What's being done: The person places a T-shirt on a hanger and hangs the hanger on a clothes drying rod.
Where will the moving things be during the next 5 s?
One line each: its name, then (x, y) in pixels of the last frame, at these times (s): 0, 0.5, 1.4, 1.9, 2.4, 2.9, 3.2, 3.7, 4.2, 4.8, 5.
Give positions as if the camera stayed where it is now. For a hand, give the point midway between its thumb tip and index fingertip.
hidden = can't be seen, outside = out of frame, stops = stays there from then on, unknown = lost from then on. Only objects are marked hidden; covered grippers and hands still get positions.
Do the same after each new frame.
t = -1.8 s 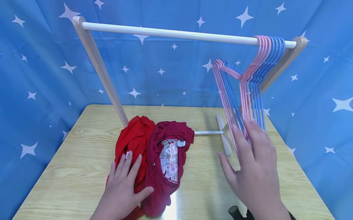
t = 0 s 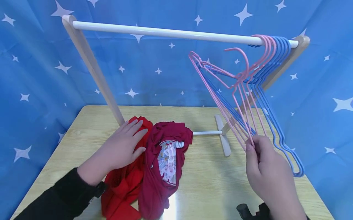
bright red T-shirt: (125, 177) (125, 177) (127, 165) (131, 168) (156, 157) (147, 158) stops
pink wire hanger: (238, 84) (230, 106) (229, 111) (221, 113) (227, 114) (219, 122) (222, 124) (212, 126) (202, 124) (201, 122) (197, 121)
left hand: (145, 141) (139, 141) (129, 138) (156, 126) (162, 89) (147, 101) (142, 95) (151, 102) (164, 111) (156, 108) (166, 114)
right hand: (246, 144) (244, 153) (244, 158) (242, 160) (243, 163) (242, 170) (246, 171) (237, 170) (225, 167) (224, 166) (219, 165)

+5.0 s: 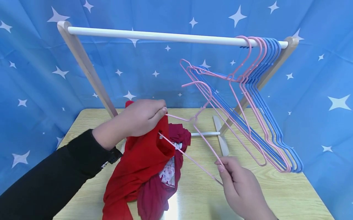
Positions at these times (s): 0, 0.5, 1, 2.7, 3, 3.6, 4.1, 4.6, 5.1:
bright red T-shirt: (138, 162) (138, 161) (137, 163) (164, 159) (167, 160) (172, 159) (168, 162) (169, 168) (170, 172)
pink wire hanger: (193, 122) (180, 118) (169, 113) (146, 91) (142, 89) (141, 92) (161, 103) (179, 121) (188, 132)
left hand: (163, 116) (167, 117) (167, 116) (150, 94) (147, 92) (147, 95) (165, 108) (181, 125) (190, 137)
right hand: (216, 166) (209, 165) (217, 163) (200, 139) (211, 141) (222, 143) (204, 148) (193, 149) (191, 152)

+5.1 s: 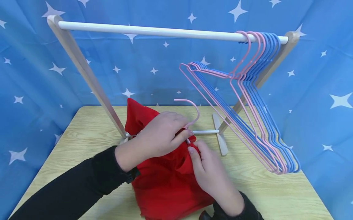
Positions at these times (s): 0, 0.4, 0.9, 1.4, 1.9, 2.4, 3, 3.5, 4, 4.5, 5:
bright red T-shirt: (165, 171) (165, 165) (162, 168) (161, 169) (160, 168) (146, 166) (114, 175) (109, 176) (102, 135) stops
pink wire hanger: (185, 130) (184, 127) (171, 102) (159, 94) (164, 97) (137, 79) (98, 68) (96, 73) stops
left hand: (187, 135) (164, 118) (137, 98) (141, 95) (140, 92) (135, 80) (117, 123) (98, 136) (122, 211) (161, 162) (160, 152)
right hand: (188, 151) (190, 148) (187, 160) (188, 176) (176, 164) (141, 152) (86, 132) (86, 141) (93, 156) (152, 156) (174, 157)

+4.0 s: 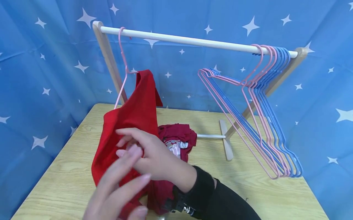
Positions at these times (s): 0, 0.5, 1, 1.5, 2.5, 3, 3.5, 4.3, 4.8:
pink wire hanger: (243, 86) (243, 86) (243, 86) (243, 86) (240, 83) (234, 85) (251, 77) stops
left hand: (147, 189) (176, 154) (174, 147) (167, 142) (167, 143) (160, 137) (164, 140) (163, 137) (165, 146)
right hand: (120, 143) (168, 149) (188, 152) (220, 145) (251, 130) (240, 132) (247, 130) stops

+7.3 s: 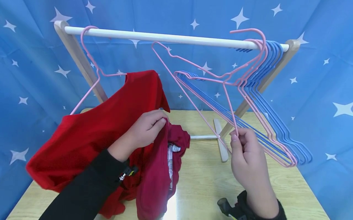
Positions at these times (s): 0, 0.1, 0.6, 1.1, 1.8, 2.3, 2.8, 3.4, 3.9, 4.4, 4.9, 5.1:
maroon printed T-shirt: (159, 165) (159, 164) (163, 164) (159, 161) (155, 157) (155, 160) (154, 160) (155, 160) (155, 160) (154, 160) (158, 163) (158, 163)
pink wire hanger: (223, 80) (223, 80) (220, 81) (214, 87) (215, 99) (214, 102) (210, 105) (208, 106) (207, 106) (206, 106) (197, 112) (199, 110)
left hand: (167, 124) (168, 118) (166, 116) (152, 118) (127, 108) (123, 107) (122, 108) (122, 107) (123, 107) (125, 110) (142, 116) (143, 117)
right hand: (231, 135) (231, 136) (229, 136) (230, 135) (245, 139) (249, 144) (246, 145) (246, 145) (244, 145) (244, 145) (239, 145) (240, 144)

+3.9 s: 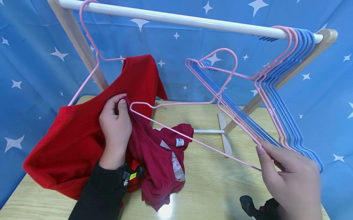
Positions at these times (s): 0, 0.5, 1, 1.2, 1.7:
maroon printed T-shirt: (157, 155) (157, 154) (160, 158) (160, 158) (162, 160)
pink wire hanger: (217, 101) (216, 101) (206, 107) (208, 105) (204, 106)
left hand: (125, 97) (127, 101) (146, 108) (147, 109) (153, 118)
right hand: (256, 146) (256, 146) (250, 145) (251, 145) (248, 146)

